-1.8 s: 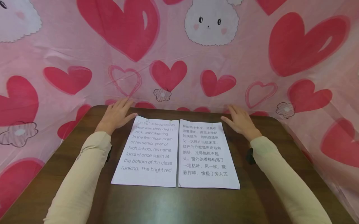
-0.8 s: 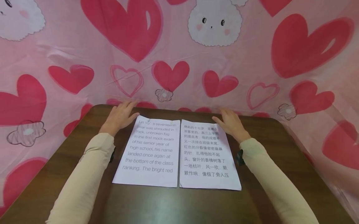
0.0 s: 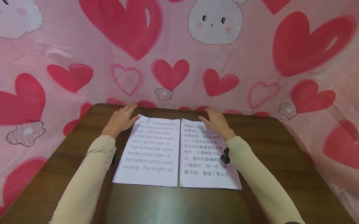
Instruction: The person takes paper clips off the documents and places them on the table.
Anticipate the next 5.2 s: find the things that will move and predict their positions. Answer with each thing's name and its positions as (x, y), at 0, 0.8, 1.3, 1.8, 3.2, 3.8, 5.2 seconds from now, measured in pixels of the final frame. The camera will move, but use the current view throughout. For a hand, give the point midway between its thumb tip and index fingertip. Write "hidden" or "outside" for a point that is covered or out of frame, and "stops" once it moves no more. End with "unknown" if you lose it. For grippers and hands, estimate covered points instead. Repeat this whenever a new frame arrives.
yellow paper clip: (174, 121) (174, 121) hidden hidden hidden (171, 116) (172, 114)
left hand: (136, 111) (138, 114) stops
right hand: (202, 113) (185, 115) (177, 117) (171, 118) (168, 119) (168, 118) (170, 114)

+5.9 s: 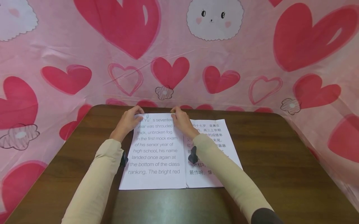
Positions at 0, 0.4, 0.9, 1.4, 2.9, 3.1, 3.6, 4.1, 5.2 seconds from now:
yellow paper clip: (173, 112) (174, 112) (175, 111) (176, 109) (207, 109) (214, 110) (230, 118) (233, 124) hidden
right hand: (171, 112) (171, 112) (172, 111) (174, 109) (206, 109) (214, 110) (231, 118) (234, 123) (210, 112)

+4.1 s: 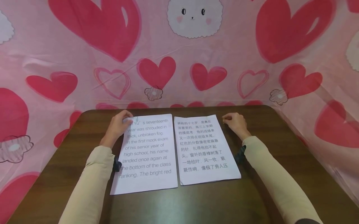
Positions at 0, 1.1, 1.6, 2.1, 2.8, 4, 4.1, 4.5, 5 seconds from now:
right hand: (224, 118) (200, 109) (180, 105) (165, 106) (144, 109) (133, 118) (133, 118) (134, 116) (135, 111)

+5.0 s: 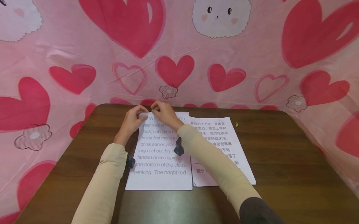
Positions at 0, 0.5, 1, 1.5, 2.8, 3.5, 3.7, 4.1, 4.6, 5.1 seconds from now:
green paper clip: (152, 110) (163, 103) (196, 102) (227, 108) (244, 123) (243, 125) hidden hidden hidden hidden
left hand: (146, 114) (144, 115) (143, 115) (144, 115) (146, 115) (146, 114) (147, 114) (153, 113) (168, 114) (176, 114)
right hand: (151, 109) (164, 102) (195, 101) (227, 106) (246, 120) (244, 118) (242, 116) (241, 115) (239, 114) (234, 113)

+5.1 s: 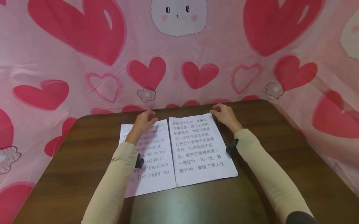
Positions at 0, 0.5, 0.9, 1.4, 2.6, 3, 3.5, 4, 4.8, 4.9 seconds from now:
left hand: (155, 116) (161, 115) (168, 116) (175, 119) stops
right hand: (213, 109) (209, 109) (207, 112) (205, 115) (206, 110) (203, 113) (201, 114) (201, 113) (202, 110) (202, 110)

